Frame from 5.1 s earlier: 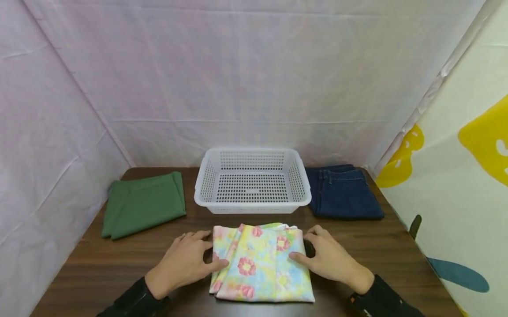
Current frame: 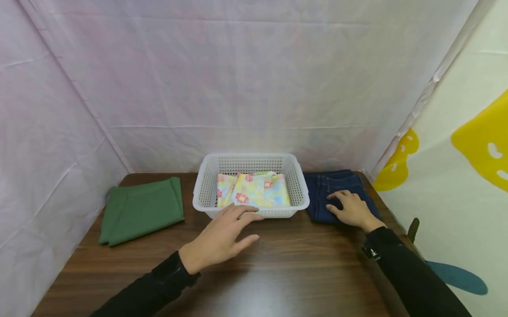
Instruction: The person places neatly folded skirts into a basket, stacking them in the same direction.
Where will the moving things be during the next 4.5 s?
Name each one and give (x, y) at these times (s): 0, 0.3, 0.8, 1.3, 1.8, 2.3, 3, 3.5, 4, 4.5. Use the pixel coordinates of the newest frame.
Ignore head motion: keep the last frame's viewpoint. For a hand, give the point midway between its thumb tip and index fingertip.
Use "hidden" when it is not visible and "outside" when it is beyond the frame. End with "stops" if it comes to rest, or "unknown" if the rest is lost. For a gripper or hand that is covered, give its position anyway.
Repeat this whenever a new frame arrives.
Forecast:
folded dark blue denim skirt: (341, 197) (341, 206) (339, 236) (337, 255) (317, 260) (278, 257) (266, 257) stops
left hand: (258, 227) (281, 237) (313, 251) (311, 268) (288, 269) (249, 262) (230, 252) (220, 245) (234, 249) (241, 247)
right hand: (324, 202) (326, 211) (331, 231) (328, 251) (306, 254) (267, 254) (269, 256) (304, 237) (293, 241) (280, 243)

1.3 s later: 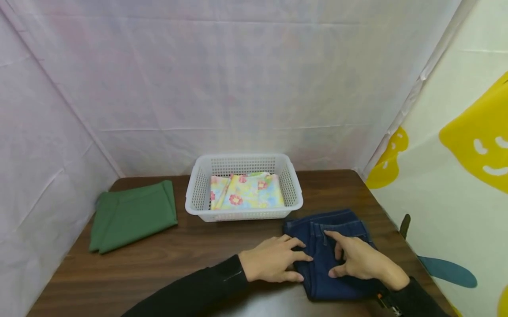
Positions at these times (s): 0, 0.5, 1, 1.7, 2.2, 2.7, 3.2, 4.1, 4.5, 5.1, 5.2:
folded dark blue denim skirt: (332, 254) (312, 260) (273, 258) (260, 259) (260, 258) (261, 259) (261, 260) (262, 259) (263, 258) (266, 235) (265, 229)
left hand: (306, 268) (284, 270) (244, 265) (224, 255) (214, 248) (228, 251) (236, 249) (235, 245) (231, 243) (229, 229) (230, 221)
right hand: (322, 250) (301, 254) (262, 256) (264, 257) (298, 237) (288, 241) (275, 244) (278, 237) (280, 233) (285, 210) (284, 206)

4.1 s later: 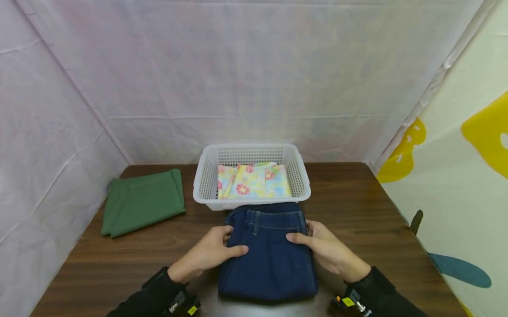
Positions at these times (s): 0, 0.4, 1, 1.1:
folded dark blue denim skirt: (268, 251) (268, 250) (272, 228) (271, 222)
left hand: (241, 236) (237, 234) (235, 221) (236, 213)
right hand: (284, 229) (286, 225) (292, 203) (290, 199)

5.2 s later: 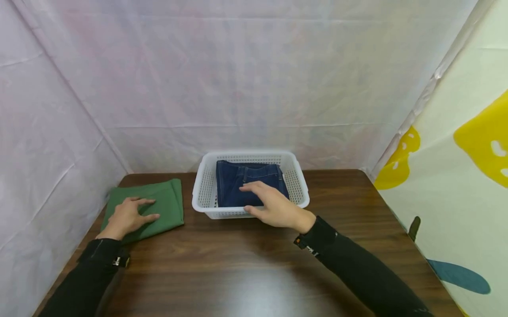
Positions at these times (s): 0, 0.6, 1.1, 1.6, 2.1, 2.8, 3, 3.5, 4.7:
folded green skirt: (145, 210) (156, 227) (164, 240) (177, 255) (209, 257) (248, 258) (254, 257) stops
left hand: (156, 208) (166, 228) (174, 242) (185, 254) (210, 258) (238, 255) (242, 253) (247, 246) (231, 244)
right hand: (241, 198) (220, 212) (203, 242) (201, 258) (226, 248) (257, 243) (265, 241) (271, 241) (283, 245)

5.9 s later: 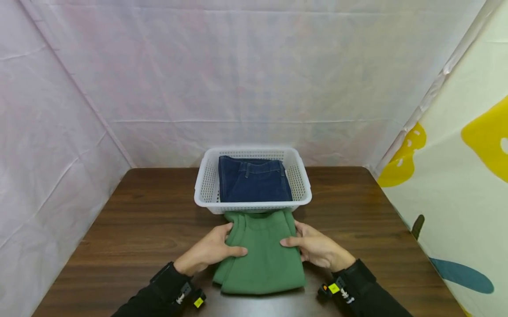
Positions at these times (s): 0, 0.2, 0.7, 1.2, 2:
folded green skirt: (260, 252) (260, 251) (262, 246) (263, 239) (260, 200)
left hand: (244, 238) (242, 235) (239, 227) (235, 219) (227, 183)
right hand: (279, 230) (280, 230) (284, 226) (285, 217) (284, 185)

